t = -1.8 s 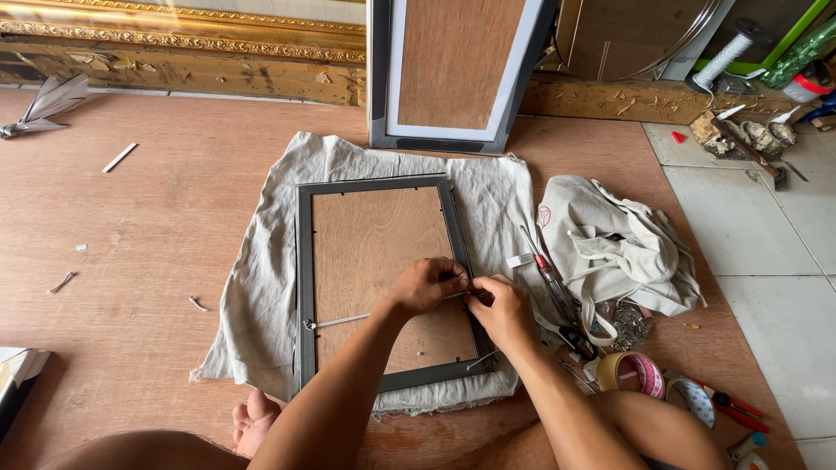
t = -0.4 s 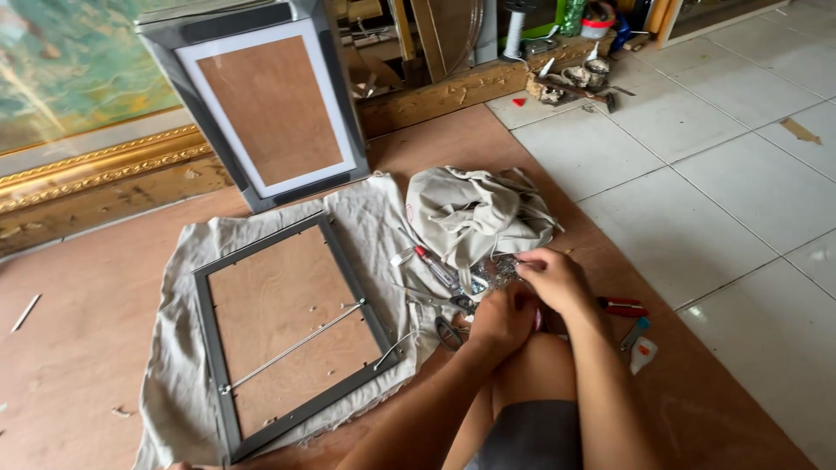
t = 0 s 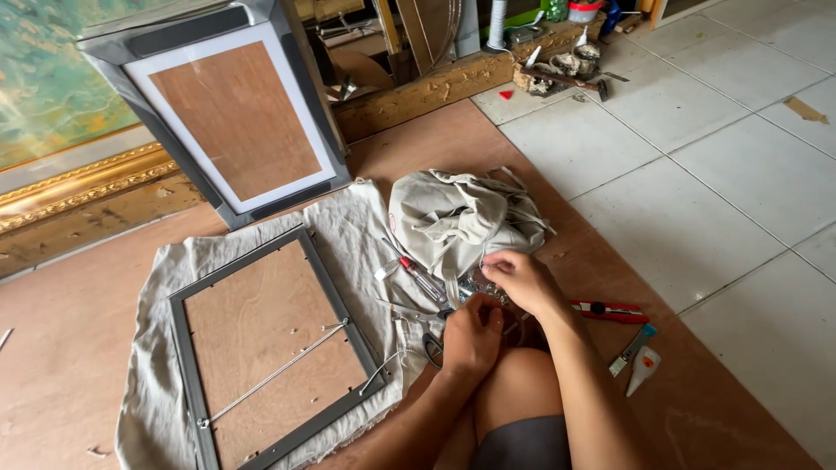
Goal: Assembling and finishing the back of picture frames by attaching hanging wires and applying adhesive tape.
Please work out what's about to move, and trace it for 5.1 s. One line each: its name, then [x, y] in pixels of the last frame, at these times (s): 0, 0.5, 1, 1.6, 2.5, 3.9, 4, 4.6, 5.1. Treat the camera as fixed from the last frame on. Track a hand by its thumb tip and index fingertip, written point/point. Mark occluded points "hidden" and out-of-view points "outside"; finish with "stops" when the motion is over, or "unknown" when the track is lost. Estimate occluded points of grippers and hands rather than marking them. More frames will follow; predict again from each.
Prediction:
brown packing tape roll: hidden [565, 326] [562, 310] [210, 366] [229, 342] [230, 346] [220, 337] [225, 329] [231, 333]
left hand: [496, 316]/[499, 311] [562, 312]/[555, 308] [572, 325]/[552, 303] [203, 409]/[223, 356] [222, 349]/[246, 347] [218, 358]/[245, 342] [224, 355]/[246, 340] [221, 359]/[248, 338] [225, 366]/[251, 340]
right hand: [483, 272]/[482, 263] [592, 288]/[601, 275] [568, 282]/[569, 279] [218, 385]/[224, 324] [254, 347]/[243, 314] [270, 373]/[224, 337] [227, 372]/[235, 293] [246, 349]/[251, 292] [237, 338]/[253, 295]

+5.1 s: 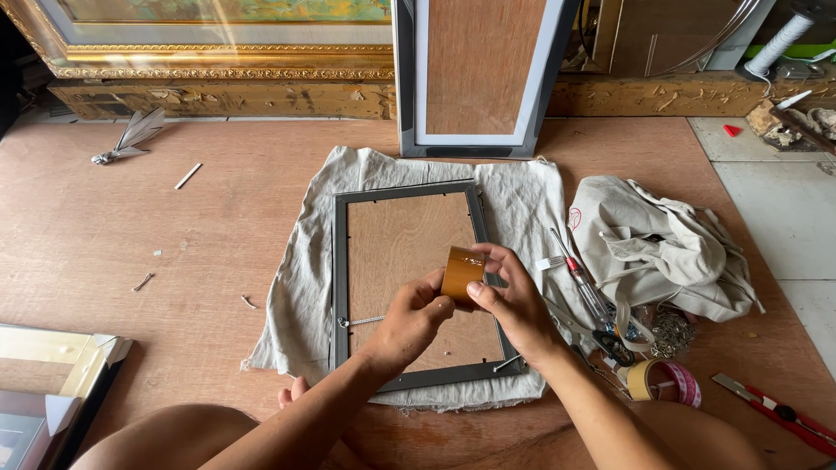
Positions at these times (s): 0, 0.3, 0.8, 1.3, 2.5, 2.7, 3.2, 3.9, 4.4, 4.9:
brown packing tape roll: [464, 275] [447, 280] [460, 274] [451, 285] [457, 285] [456, 295] [440, 273] [448, 279] stops
left hand: [454, 305]/[479, 290] [440, 289]/[459, 290] [451, 307]/[480, 286] [451, 270]/[466, 289] [456, 274]/[460, 307] [448, 264]/[451, 312] [464, 294]/[433, 243] [478, 314]/[443, 252] [474, 319]/[443, 259] [471, 320]/[444, 263]
right hand: [463, 281]/[470, 243] [450, 315]/[443, 266] [462, 291]/[467, 238] [456, 312]/[450, 262] [472, 285]/[470, 250] [467, 289]/[456, 256] [448, 310]/[451, 250] [464, 301]/[472, 265] [462, 307]/[479, 298] [465, 311]/[474, 274]

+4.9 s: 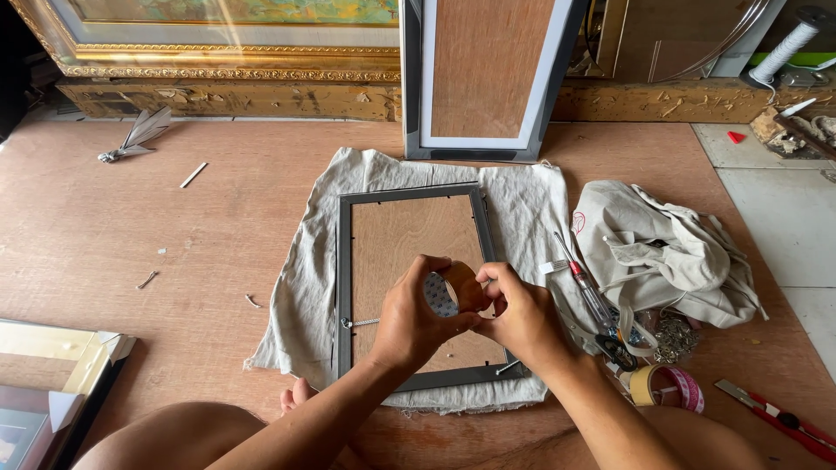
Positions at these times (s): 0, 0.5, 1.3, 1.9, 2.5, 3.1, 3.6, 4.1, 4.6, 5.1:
brown packing tape roll: [453, 290] [452, 292] [452, 296] [448, 303] [440, 293] [439, 296] [443, 294] [454, 323] [456, 337] [485, 364]
left hand: [475, 324]/[450, 267] [473, 326]/[450, 269] [465, 326]/[451, 269] [463, 331]/[452, 277] [447, 319]/[444, 268] [461, 327]/[443, 272] [459, 320]/[447, 266] [465, 310]/[443, 324] [468, 329]/[472, 308] [491, 351]/[497, 321]
right hand: [470, 315]/[480, 279] [469, 317]/[475, 278] [487, 290]/[474, 277] [477, 309]/[484, 312] [470, 300]/[469, 280] [471, 299]/[469, 272] [466, 298]/[466, 291] [469, 292]/[470, 296] [478, 301]/[472, 296] [569, 315]/[566, 291]

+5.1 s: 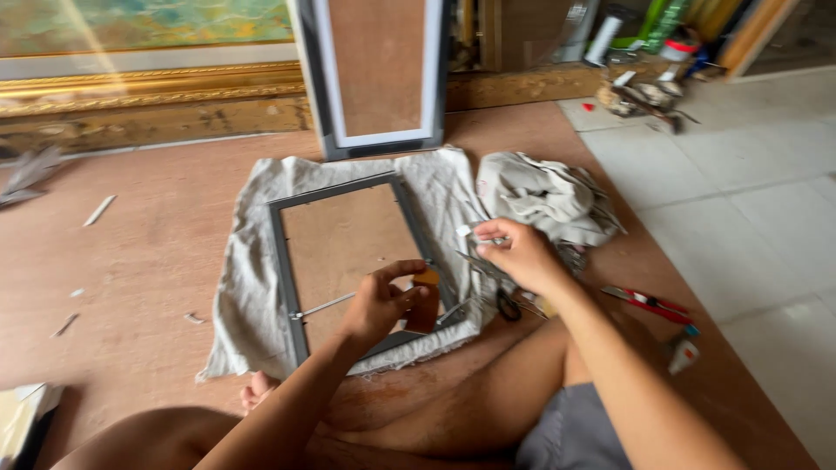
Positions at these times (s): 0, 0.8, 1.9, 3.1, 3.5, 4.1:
brown packing tape roll: [421, 307] [405, 295] [376, 270] [375, 292] [397, 291] [483, 234]
red utility knife: [648, 304] [641, 226] [410, 252] [437, 253] [471, 263] [507, 273]
small strip of brown tape: hidden hidden [377, 242] [373, 239] [381, 235] [397, 249]
left hand: [424, 294]/[424, 270] [414, 279]/[404, 255] [387, 260]/[381, 233] [379, 268]/[373, 235] [397, 260]/[382, 231] [394, 258]/[376, 237]
right hand: [479, 252]/[474, 235] [630, 250]/[645, 248] [407, 265]/[397, 248] [433, 264]/[431, 251] [455, 255]/[463, 244] [471, 243]/[478, 206]

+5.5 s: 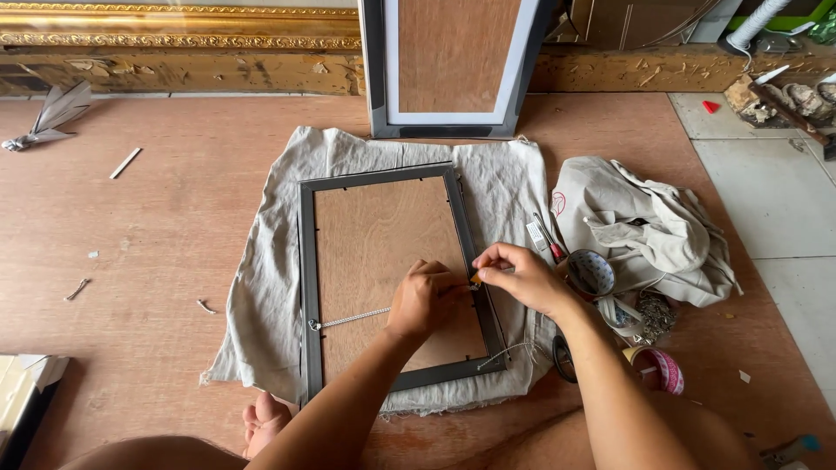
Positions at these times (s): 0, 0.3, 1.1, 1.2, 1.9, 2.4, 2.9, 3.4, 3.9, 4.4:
left hand: [462, 290]/[463, 285] [455, 292]/[458, 286] [457, 291]/[456, 288] [456, 292]/[455, 289] [456, 293]/[453, 290] [459, 292]/[455, 287] [465, 301]/[456, 285] [441, 297]/[443, 296] [457, 295]/[451, 296] [455, 297]/[452, 296]
right hand: [478, 274]/[475, 268] [465, 293]/[465, 285] [461, 297]/[459, 258] [467, 296]/[458, 255] [469, 299]/[453, 262] [468, 294]/[457, 264] [466, 292]/[458, 260] [462, 292]/[455, 259] [462, 296]/[457, 263] [470, 286]/[467, 266]

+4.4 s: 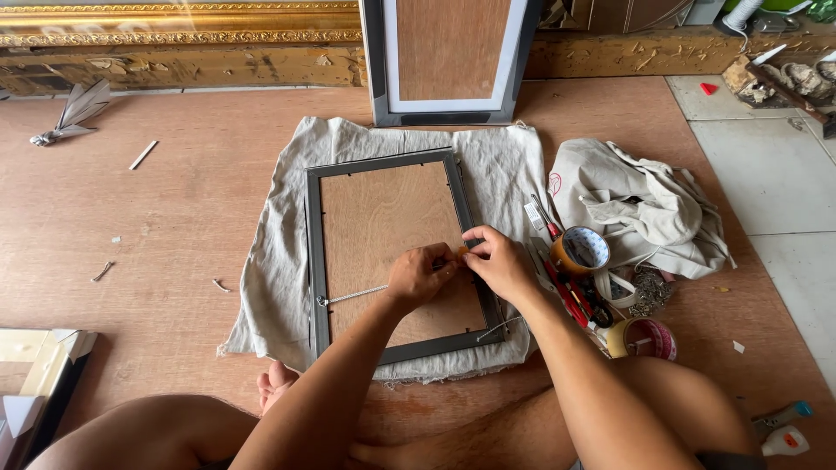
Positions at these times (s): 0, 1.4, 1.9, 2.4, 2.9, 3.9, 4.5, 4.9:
right hand: [467, 260]/[464, 241] [468, 269]/[471, 265] [475, 259]/[471, 262] [464, 255]/[458, 246] [465, 275]/[463, 266] [474, 262]/[473, 259] [468, 265]/[464, 266] [462, 264]/[465, 268]

